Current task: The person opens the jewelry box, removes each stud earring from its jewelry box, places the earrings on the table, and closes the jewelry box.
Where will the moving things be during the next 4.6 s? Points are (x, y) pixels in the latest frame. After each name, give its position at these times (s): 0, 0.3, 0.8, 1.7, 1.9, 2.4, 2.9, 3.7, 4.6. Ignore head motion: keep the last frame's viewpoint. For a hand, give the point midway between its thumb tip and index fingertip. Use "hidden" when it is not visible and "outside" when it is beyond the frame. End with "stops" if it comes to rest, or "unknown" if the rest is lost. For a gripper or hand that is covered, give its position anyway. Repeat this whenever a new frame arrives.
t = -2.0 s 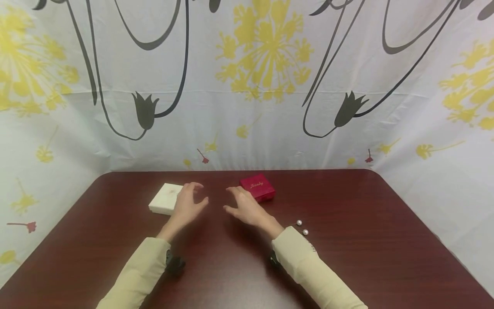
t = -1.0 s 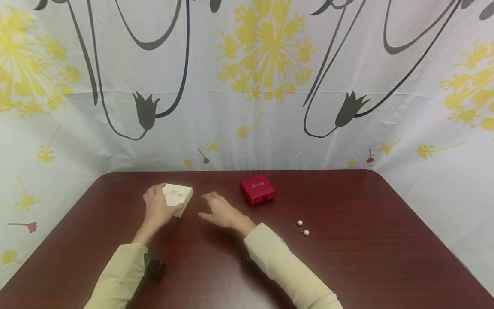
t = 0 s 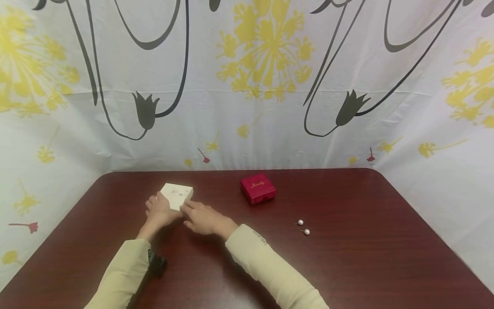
white jewelry box lid: (175, 196) (178, 196) (185, 199) (204, 207) (209, 209) (218, 217) (226, 222) (236, 229) (246, 231)
white jewelry box base with black insert: hidden hidden hidden (207, 222) (212, 225) (220, 231) (226, 238) (235, 247) (243, 250)
left hand: (174, 204) (177, 207) (184, 209) (204, 215) (208, 217) (217, 221) (223, 227) (231, 233) (240, 236)
right hand: (187, 217) (189, 219) (196, 212) (215, 213) (218, 214) (225, 217) (234, 223) (246, 234) (253, 235)

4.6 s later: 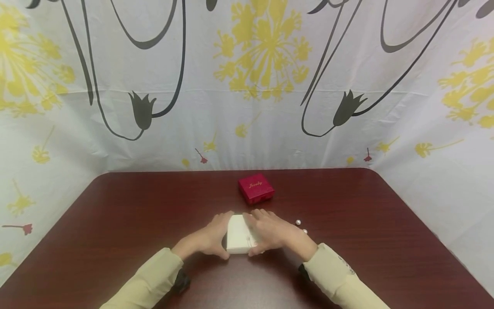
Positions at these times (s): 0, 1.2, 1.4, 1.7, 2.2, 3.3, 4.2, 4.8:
right hand: (250, 236) (250, 237) (251, 237) (251, 236) (250, 236) (250, 235) (250, 233) (260, 232)

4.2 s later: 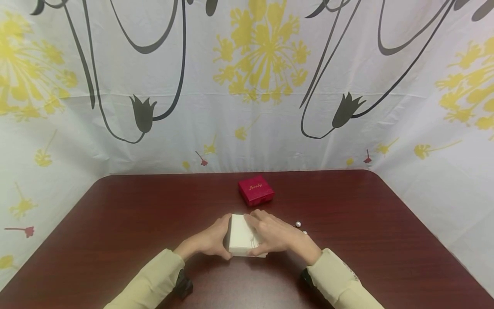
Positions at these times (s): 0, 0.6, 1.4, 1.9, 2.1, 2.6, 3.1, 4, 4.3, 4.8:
white jewelry box lid: (246, 232) (248, 232) (248, 231) (249, 231) (249, 230) (250, 228) (253, 225) (272, 205) (279, 198) (290, 196)
right hand: (250, 235) (260, 235) (261, 234) (261, 232) (262, 232) (264, 230) (266, 226) (286, 208) (292, 202) (302, 201)

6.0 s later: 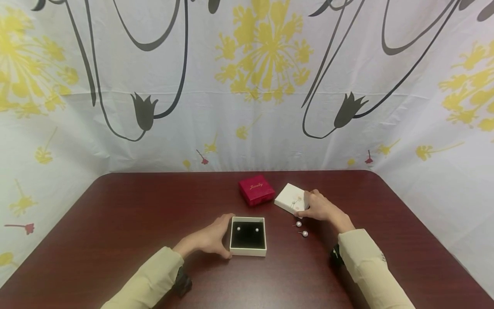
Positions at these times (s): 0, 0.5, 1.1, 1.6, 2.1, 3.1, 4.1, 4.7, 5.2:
right hand: (305, 207) (305, 207) (299, 199) (280, 204) (267, 214) (254, 233) (262, 232) stops

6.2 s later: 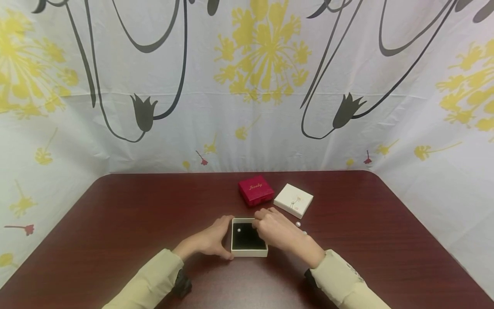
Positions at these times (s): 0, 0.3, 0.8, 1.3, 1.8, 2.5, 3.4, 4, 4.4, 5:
right hand: (261, 228) (266, 224) (278, 221) (287, 223) (298, 227) (303, 230) (303, 233) (302, 233) (301, 233) (285, 226)

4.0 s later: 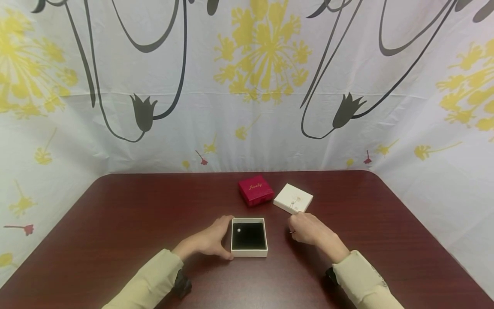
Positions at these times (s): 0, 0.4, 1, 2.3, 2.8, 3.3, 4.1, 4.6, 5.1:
right hand: (302, 233) (301, 232) (285, 226) (250, 227) (244, 229) stops

